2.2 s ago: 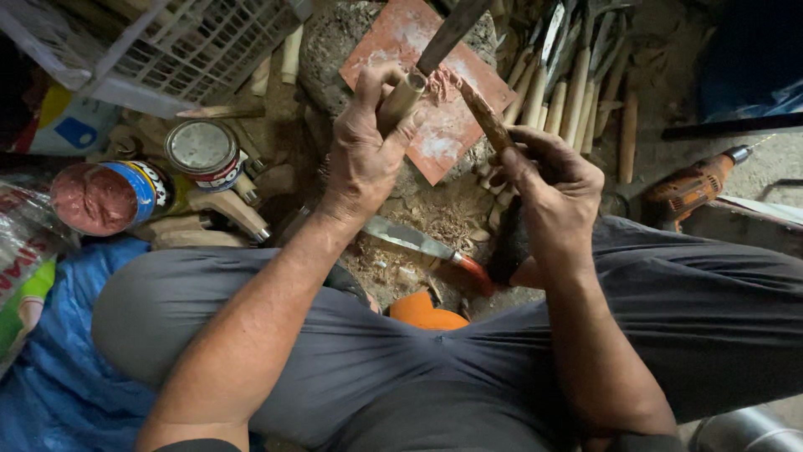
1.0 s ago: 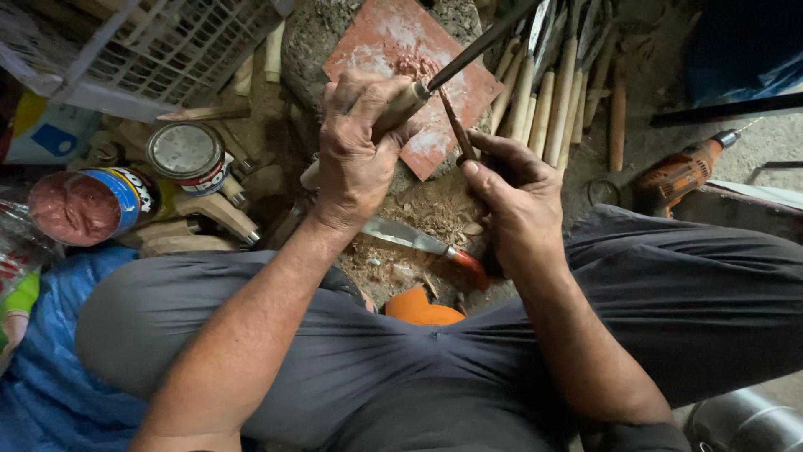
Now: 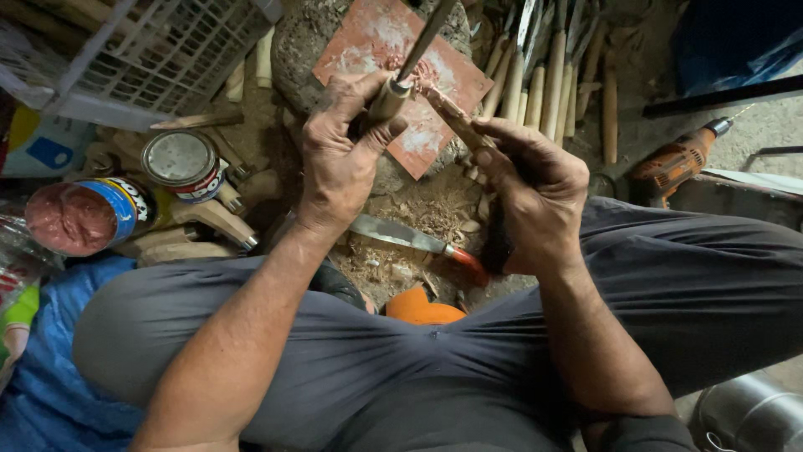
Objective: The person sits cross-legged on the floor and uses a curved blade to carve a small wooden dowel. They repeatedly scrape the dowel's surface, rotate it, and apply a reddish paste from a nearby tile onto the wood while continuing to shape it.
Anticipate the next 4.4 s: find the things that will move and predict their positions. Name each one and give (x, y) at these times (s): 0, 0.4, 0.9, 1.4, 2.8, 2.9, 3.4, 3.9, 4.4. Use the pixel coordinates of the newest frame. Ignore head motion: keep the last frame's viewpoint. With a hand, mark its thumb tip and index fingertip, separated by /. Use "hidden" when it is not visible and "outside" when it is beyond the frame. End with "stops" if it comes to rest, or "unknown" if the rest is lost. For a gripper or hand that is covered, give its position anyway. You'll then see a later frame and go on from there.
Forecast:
knife with pale wooden handle: (398, 89) (404, 98) (394, 90) (411, 96) (402, 97) (410, 99) (422, 111) (414, 116) (419, 123)
flat paste-stained applicator stick: (462, 123) (463, 123) (462, 122) (467, 117) (472, 131) (472, 133) (474, 136) (495, 116) (474, 146)
left hand: (409, 124)/(399, 78) (413, 131)/(406, 85) (408, 127)/(393, 75) (421, 138)/(412, 80) (401, 125)/(401, 82) (405, 126)/(409, 87) (415, 136)/(419, 94) (404, 148)/(414, 109) (405, 146)/(416, 111)
right hand: (481, 156)/(484, 123) (486, 150)/(486, 122) (482, 152)/(487, 123) (484, 147)/(488, 119) (494, 165)/(494, 134) (494, 164)/(496, 133) (495, 162)/(497, 135) (513, 143)/(512, 122) (499, 168)/(502, 146)

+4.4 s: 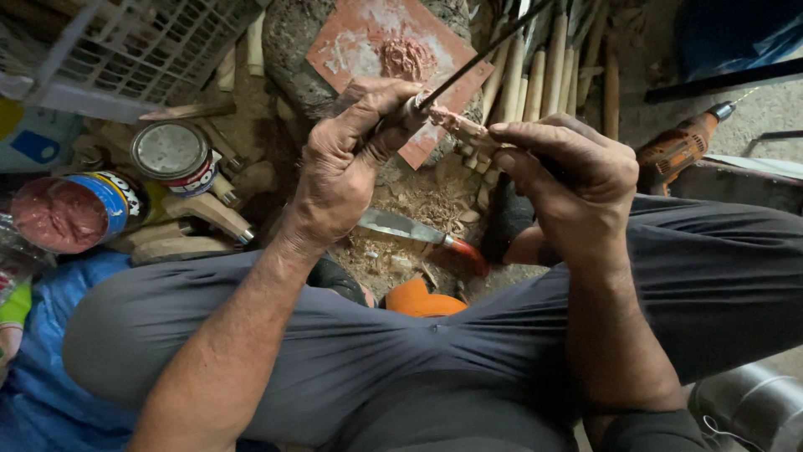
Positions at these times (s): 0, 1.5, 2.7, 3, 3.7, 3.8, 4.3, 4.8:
knife with pale wooden handle: (419, 108) (407, 93) (381, 70) (402, 82) (416, 105) (417, 105) (424, 115) (418, 116)
flat paste-stained applicator stick: (477, 132) (482, 97) (469, 104) (473, 104) (473, 120) (471, 117) (478, 122) (504, 106)
left hand: (405, 133)/(416, 95) (395, 121)/(401, 86) (369, 108)/(383, 82) (392, 115)/(404, 80) (411, 135)/(415, 92) (412, 134)/(419, 93) (415, 141)/(427, 99) (403, 133)/(421, 101)
right hand: (502, 154)/(506, 131) (495, 117)/(495, 98) (471, 115)/(472, 93) (484, 122)/(488, 98) (490, 134)/(493, 109) (491, 133)/(496, 109) (494, 135)/(497, 115) (517, 116)/(518, 101)

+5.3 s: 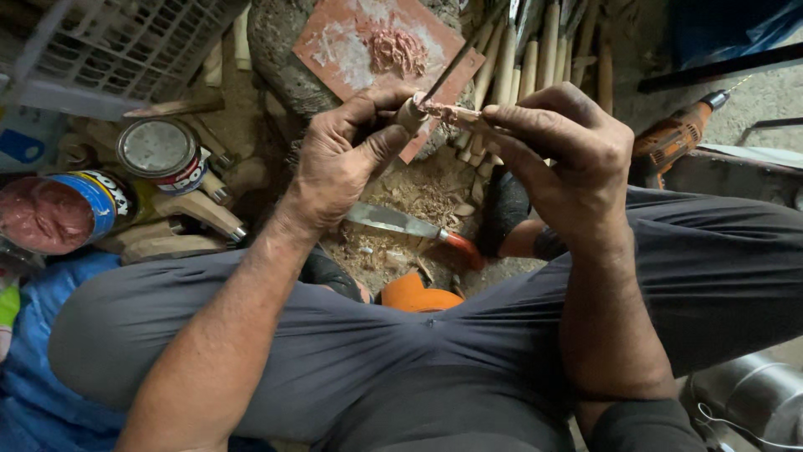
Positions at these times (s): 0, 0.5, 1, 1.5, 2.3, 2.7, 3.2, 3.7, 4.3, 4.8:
knife with pale wooden handle: (415, 108) (421, 118) (416, 113) (411, 104) (416, 105) (396, 88) (410, 105) (415, 113) (407, 103) (401, 100)
flat paste-stained applicator stick: (470, 118) (477, 118) (494, 101) (468, 117) (498, 91) (486, 99) (476, 109) (475, 111) (461, 115) (448, 117)
left hand: (409, 134)/(418, 92) (406, 141)/(421, 104) (400, 134)/(419, 99) (400, 137)/(407, 92) (403, 133)/(413, 95) (398, 124)/(402, 83) (398, 129)/(409, 91) (404, 133)/(418, 98) (396, 128)/(407, 93) (390, 123)/(399, 88)
right hand: (486, 135)/(494, 110) (486, 133)/(494, 111) (500, 114)/(504, 93) (482, 135)/(488, 107) (502, 111)/(507, 87) (501, 119)/(498, 95) (492, 123)/(490, 98) (486, 125)/(483, 100) (474, 138)/(468, 105) (462, 149)/(455, 118)

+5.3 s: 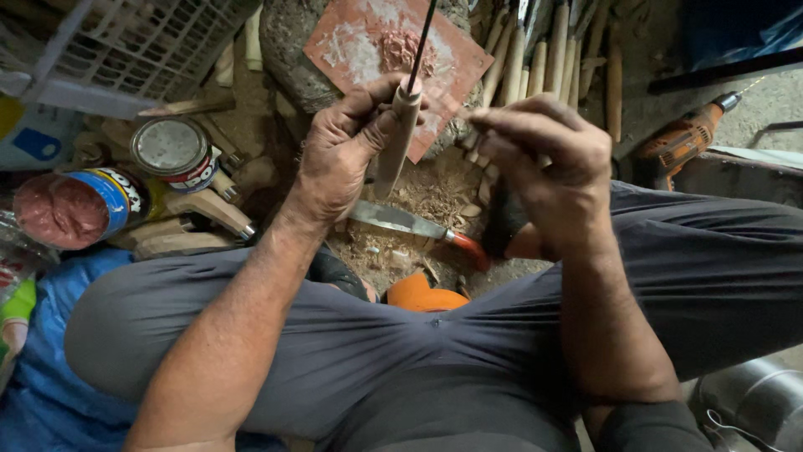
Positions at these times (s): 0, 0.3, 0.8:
knife with pale wooden handle: (409, 95) (415, 101) (393, 86)
flat paste-stained applicator stick: (477, 123) (468, 118) (445, 97)
left hand: (395, 118)/(409, 82) (401, 121)/(418, 87) (378, 113)/(399, 86)
right hand: (481, 143)/(475, 122) (485, 137)/(478, 109) (457, 113)/(456, 85)

